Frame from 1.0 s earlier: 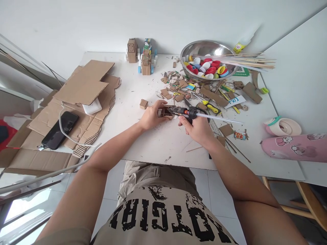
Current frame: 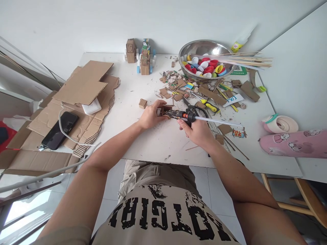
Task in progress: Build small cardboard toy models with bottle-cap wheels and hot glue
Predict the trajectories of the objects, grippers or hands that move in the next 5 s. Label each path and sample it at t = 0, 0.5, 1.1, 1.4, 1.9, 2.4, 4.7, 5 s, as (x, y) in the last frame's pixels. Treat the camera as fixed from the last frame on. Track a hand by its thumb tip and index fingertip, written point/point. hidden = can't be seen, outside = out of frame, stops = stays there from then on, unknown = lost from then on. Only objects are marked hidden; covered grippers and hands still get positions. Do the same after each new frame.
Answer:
black hot glue gun: (182, 115) (183, 118) (187, 119) (191, 119) (194, 118) (192, 113) (218, 118) (220, 120)
right hand: (172, 118)/(181, 128) (173, 121)/(177, 128) (175, 122)/(183, 132) (179, 123)/(189, 134) (182, 122)/(193, 134) (181, 117)/(183, 124) (214, 121)/(212, 115) (166, 117)/(160, 116)

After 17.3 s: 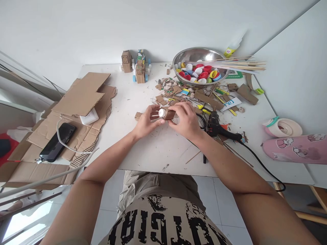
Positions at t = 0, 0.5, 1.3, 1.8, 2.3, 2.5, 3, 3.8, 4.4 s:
cardboard model with white bottle-cap wheels: (167, 114) (161, 116) stops
black hot glue gun: (217, 127) (217, 127) (217, 127) (215, 127) (251, 106) (230, 112) (176, 117) (176, 117) (178, 120)
left hand: (167, 120)/(160, 108) (161, 122)/(160, 111) (161, 124)/(159, 112) stops
right hand: (168, 117)/(163, 110) (162, 123)/(158, 118) (163, 108)/(161, 111) (225, 132)/(219, 132) (224, 115)/(234, 111) (221, 119)/(204, 117) (169, 120)/(177, 129) (166, 121)/(177, 129) (169, 122)/(180, 134)

